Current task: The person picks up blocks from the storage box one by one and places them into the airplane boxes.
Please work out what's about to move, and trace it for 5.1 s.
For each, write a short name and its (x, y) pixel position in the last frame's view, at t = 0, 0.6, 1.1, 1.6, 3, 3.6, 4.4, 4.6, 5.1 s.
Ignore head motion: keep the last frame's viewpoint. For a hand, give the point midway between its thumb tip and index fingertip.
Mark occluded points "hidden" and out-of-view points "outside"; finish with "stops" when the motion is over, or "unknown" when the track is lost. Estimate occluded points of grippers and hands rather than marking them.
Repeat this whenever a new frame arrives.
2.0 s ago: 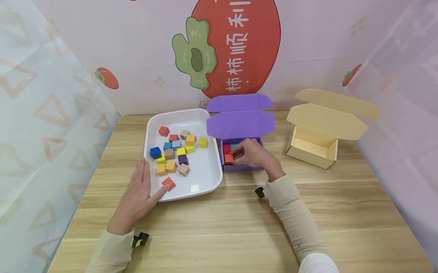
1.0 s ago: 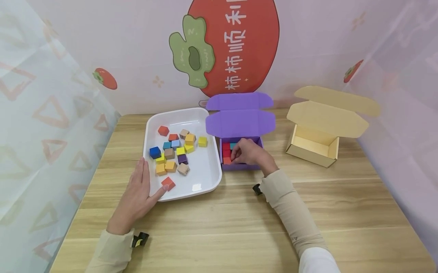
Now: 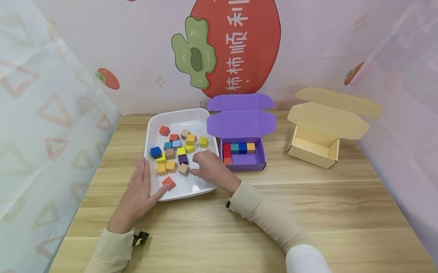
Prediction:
plain wooden block: (183, 169) (183, 169) (199, 162) (231, 148) (234, 155) hidden hidden hidden (234, 155)
orange block: (190, 140) (190, 140) (190, 140) (190, 140) (190, 140) (190, 140) (188, 139) (190, 138) (204, 138)
right hand: (190, 169) (183, 172) (201, 165) (233, 151) (234, 152) (196, 138) (189, 140) (191, 139) (205, 141)

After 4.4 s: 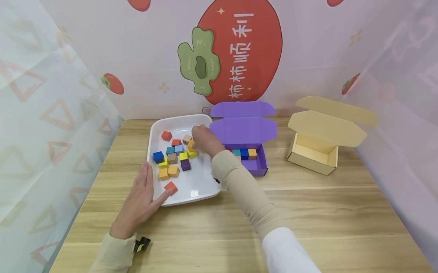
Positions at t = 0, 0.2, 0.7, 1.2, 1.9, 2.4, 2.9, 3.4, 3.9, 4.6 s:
orange block: (192, 143) (193, 142) (208, 143) (229, 153) (239, 164) stops
right hand: (192, 144) (194, 144) (209, 145) (232, 155) (242, 166) (241, 168) (242, 169) (225, 156) (201, 147) (199, 145)

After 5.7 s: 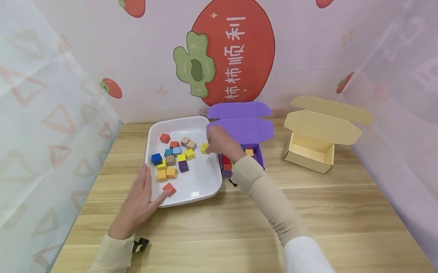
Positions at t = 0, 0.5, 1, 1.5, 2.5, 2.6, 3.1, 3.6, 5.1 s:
yellow block: (205, 149) (228, 149) (245, 157) (242, 160) hidden hidden (241, 160) stops
yellow block: (190, 154) (190, 154) (190, 154) (190, 154) (190, 154) (190, 154) (190, 154) (188, 154) (242, 160)
right hand: (207, 149) (233, 153) (247, 158) (245, 162) (206, 149) (199, 148) (190, 152) (189, 153) (246, 162)

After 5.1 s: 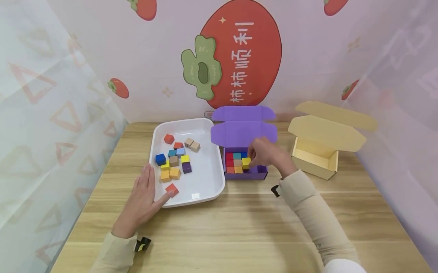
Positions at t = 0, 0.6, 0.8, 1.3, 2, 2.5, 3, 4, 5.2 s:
plain wooden block: (195, 146) (195, 146) (195, 146) (195, 146) (195, 146) (195, 146) (193, 148) (191, 143) (253, 158)
right hand: (250, 165) (251, 170) (254, 171) (252, 173) (213, 151) (192, 142) (194, 145) (191, 143) (257, 160)

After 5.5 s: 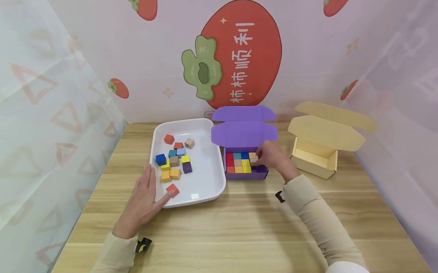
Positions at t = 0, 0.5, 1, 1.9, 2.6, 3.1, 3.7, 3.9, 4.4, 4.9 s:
plain wooden block: (190, 143) (190, 143) (190, 143) (190, 143) (187, 143) (187, 141) (202, 144) (215, 147) (253, 157) (257, 167)
right hand: (258, 164) (258, 161) (252, 158) (187, 141) (188, 142) (186, 141) (203, 145) (215, 149) (255, 160) (259, 168)

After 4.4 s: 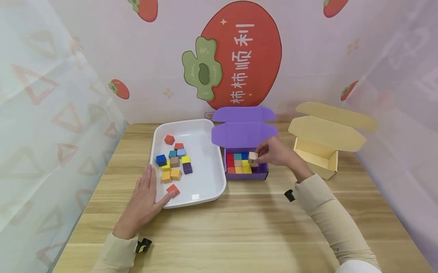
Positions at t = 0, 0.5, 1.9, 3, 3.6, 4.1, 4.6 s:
plain wooden block: (253, 157) (257, 167) (250, 157) stops
purple cardboard box: (245, 150) (245, 150) (245, 150) (243, 143) (241, 130) (240, 122) (240, 120)
right hand: (255, 160) (260, 169) (260, 159) (257, 156) (253, 141) (251, 133) (253, 134)

